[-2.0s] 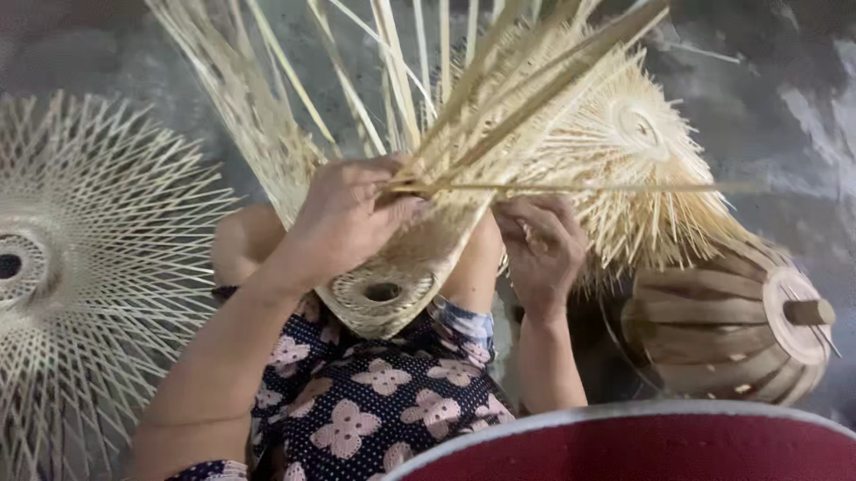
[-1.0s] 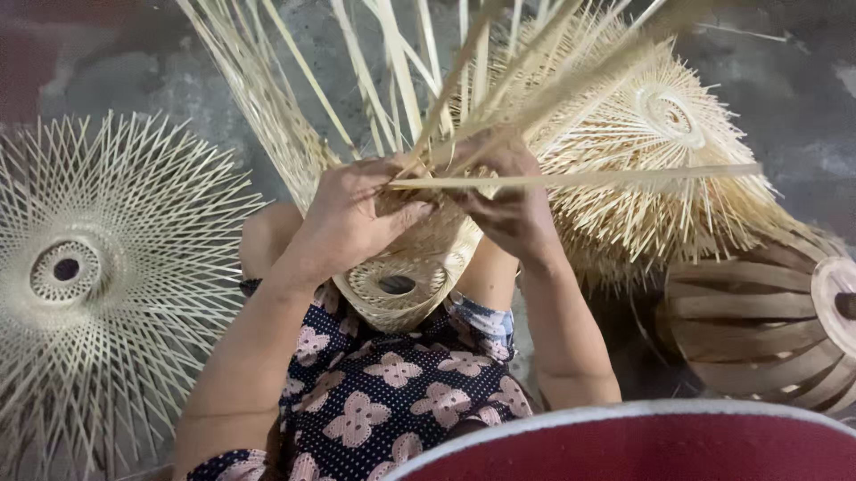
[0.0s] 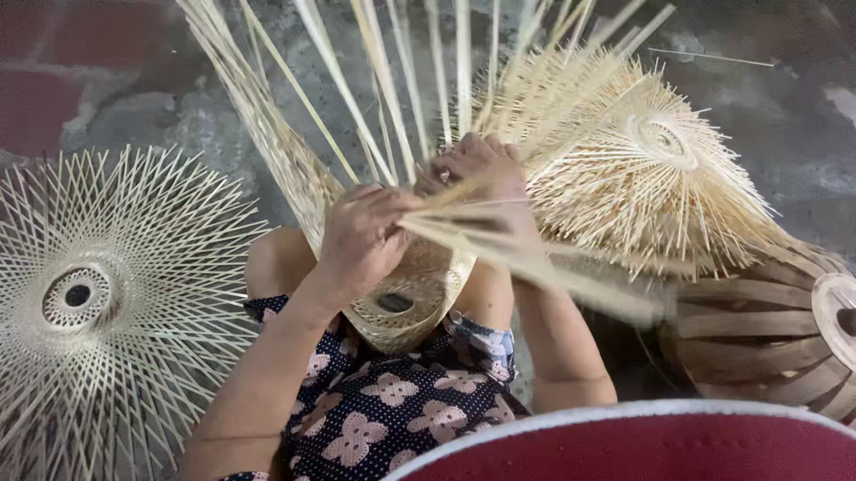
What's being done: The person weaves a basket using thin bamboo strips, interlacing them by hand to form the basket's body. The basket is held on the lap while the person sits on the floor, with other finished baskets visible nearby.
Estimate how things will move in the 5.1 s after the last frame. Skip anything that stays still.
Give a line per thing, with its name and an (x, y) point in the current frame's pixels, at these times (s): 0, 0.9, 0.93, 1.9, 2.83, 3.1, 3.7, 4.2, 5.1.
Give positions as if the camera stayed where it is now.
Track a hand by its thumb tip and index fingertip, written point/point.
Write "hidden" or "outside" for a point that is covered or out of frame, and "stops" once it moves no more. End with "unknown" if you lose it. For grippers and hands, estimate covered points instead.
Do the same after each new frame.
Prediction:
partly woven bamboo basket with long loose strips: (412, 238) (407, 239) (408, 239) (395, 234) (404, 234) (406, 234) (393, 233) stops
left hand: (430, 219)/(431, 203) (420, 218)/(420, 204) (421, 216)/(422, 204) (425, 201)/(417, 199) (416, 192)/(404, 179) (411, 208)/(406, 193) (402, 184)/(391, 164) (388, 202)/(388, 186) (362, 211)/(347, 194)
right hand: (413, 205)/(418, 179) (506, 136)/(516, 116) (505, 140)/(510, 125) (537, 217)/(538, 185) (474, 188)/(468, 180) (422, 168)/(438, 132) (458, 207)/(454, 195) (400, 164)/(401, 158) (414, 182)/(406, 166)

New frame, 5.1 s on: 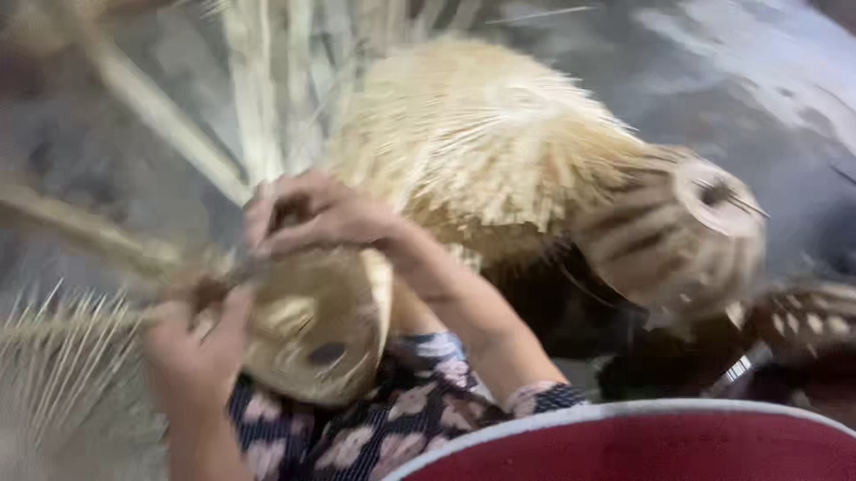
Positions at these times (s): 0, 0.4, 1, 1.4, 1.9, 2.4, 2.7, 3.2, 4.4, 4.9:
partly woven bamboo basket with long loose strips: (281, 301) (299, 285) (281, 290) (281, 289) (280, 294) (279, 292) (281, 292) (280, 289) (303, 288) (305, 262)
left hand: (245, 295)/(220, 286) (225, 279)/(210, 271) (221, 281)/(216, 265) (205, 268)/(207, 245) (213, 275)/(212, 252) (216, 278)/(215, 260) (221, 281)/(221, 265) (230, 293)/(218, 288) (254, 286)/(237, 269) (242, 265)/(227, 259)
right hand: (266, 254)/(254, 241) (263, 258)/(242, 250) (229, 271)/(206, 235) (223, 269)/(191, 223) (212, 277)/(186, 236) (214, 276)/(194, 243) (211, 274)/(204, 244) (212, 262)/(215, 241) (262, 229)/(240, 182) (273, 229)/(256, 219)

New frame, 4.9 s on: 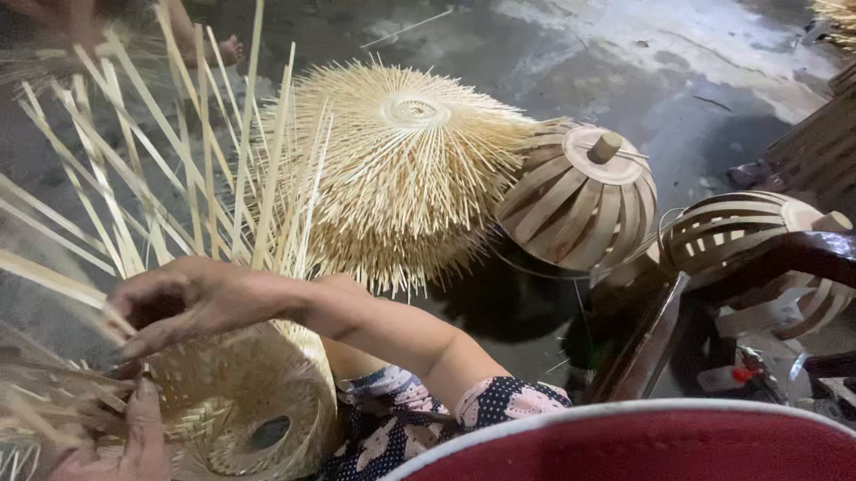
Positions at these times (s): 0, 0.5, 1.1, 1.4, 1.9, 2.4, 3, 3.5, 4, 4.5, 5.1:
partly woven bamboo basket with long loose strips: (211, 371) (196, 416) (193, 405) (190, 421) (180, 422) (189, 406) (184, 420) (186, 419) (190, 411) (190, 409) (184, 416)
left hand: (143, 403)/(124, 404) (145, 400)/(128, 396) (139, 406)/(120, 398) (137, 407)/(120, 396) (129, 424)/(112, 408) (135, 427)/(126, 411) (121, 431)/(107, 412) (122, 429)/(105, 412) (127, 426)/(109, 407) (121, 429)/(103, 406) (123, 435)/(93, 416)
right hand: (153, 355)/(133, 353) (182, 400)/(147, 404) (132, 404)/(107, 381) (173, 401)/(141, 401) (135, 387)/(108, 380) (300, 373)/(291, 366) (266, 335)/(248, 338) (265, 340)/(244, 337) (275, 352)/(252, 343) (274, 361)/(249, 350) (273, 360)/(247, 350)

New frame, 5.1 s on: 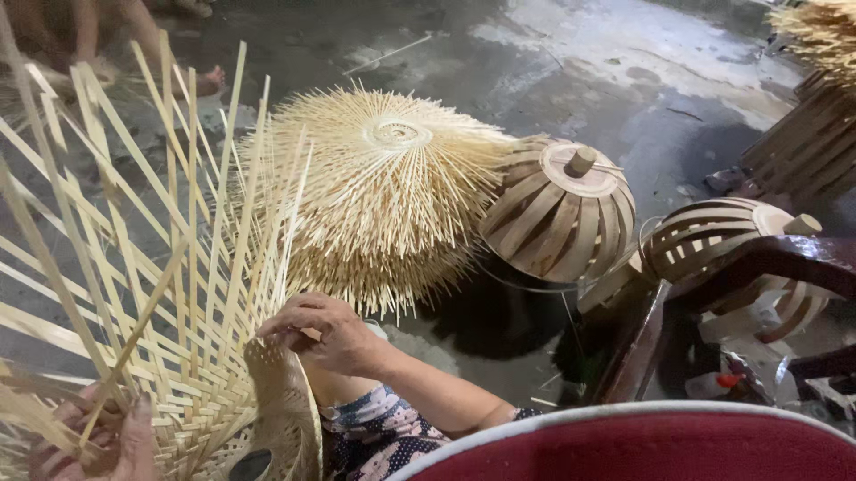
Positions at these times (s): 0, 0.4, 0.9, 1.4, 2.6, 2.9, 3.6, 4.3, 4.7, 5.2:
partly woven bamboo basket with long loose strips: (198, 394) (185, 402) (198, 412) (190, 420) (178, 396) (211, 360) (210, 378) (213, 379) (212, 391) (229, 365)
left hand: (141, 410)/(113, 390) (138, 409)/(119, 409) (132, 402)/(129, 405) (132, 400)/(119, 393) (129, 408)/(93, 423) (166, 372)/(144, 377) (141, 392)/(135, 388) (158, 380)/(154, 383) (155, 391)/(147, 393) (176, 371)/(158, 374)
right hand: (285, 344)/(260, 333) (273, 356)/(252, 342) (285, 347)/(265, 346) (285, 342)/(269, 339) (218, 430)/(191, 373) (263, 364)/(245, 328) (253, 395)/(236, 383) outside outside outside

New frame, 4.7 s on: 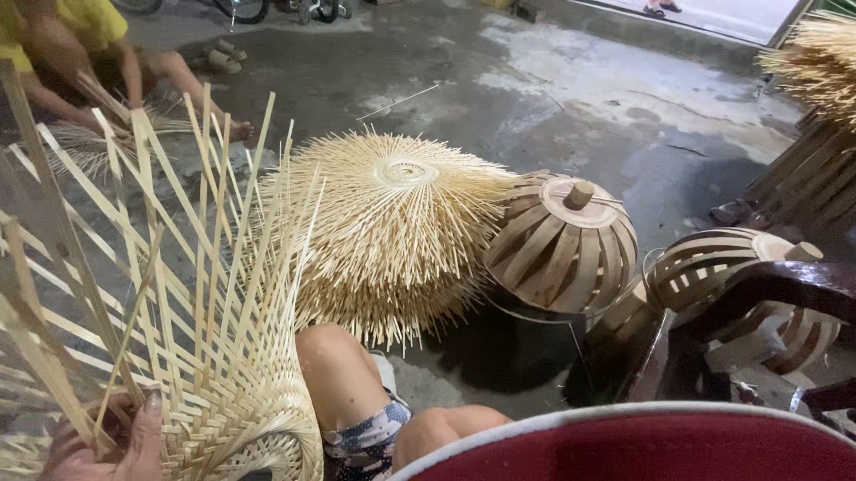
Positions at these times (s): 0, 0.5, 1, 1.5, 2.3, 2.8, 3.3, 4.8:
partly woven bamboo basket with long loose strips: (207, 408) (226, 378) (210, 394) (201, 396) (190, 419) (186, 427) (167, 430) (196, 414)
left hand: (150, 406)/(142, 409) (174, 383)/(156, 386) (161, 394)/(137, 394) (147, 389)/(140, 391) (153, 396)/(135, 396) (144, 397)/(113, 386) (131, 410)/(113, 410) (156, 389)/(142, 383)
right hand: outside outside outside (316, 441)/(289, 454) (263, 384)/(257, 383) (203, 372)/(192, 368) (220, 359)/(210, 357) (242, 356)/(225, 356)

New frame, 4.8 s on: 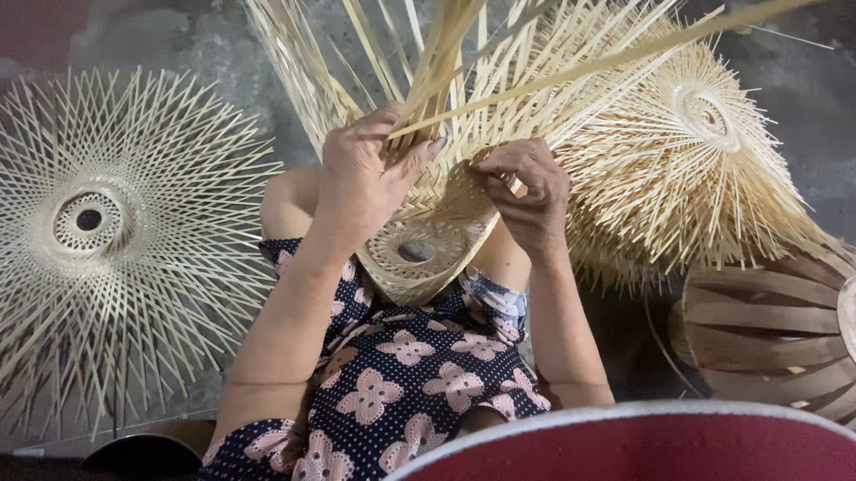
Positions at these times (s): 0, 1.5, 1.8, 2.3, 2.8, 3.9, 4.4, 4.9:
left hand: (435, 144)/(431, 129) (444, 158)/(442, 127) (431, 155)/(427, 141) (436, 163)/(437, 135) (430, 151)/(419, 129) (438, 161)/(438, 145) (403, 153)/(393, 141) (436, 151)/(428, 145)
right hand: (482, 175)/(483, 165) (490, 133)/(506, 116) (509, 117)/(514, 107) (455, 131)/(465, 130) (509, 138)/(520, 130) (463, 149)/(465, 135) (444, 184)/(440, 140) (467, 140)/(466, 130)

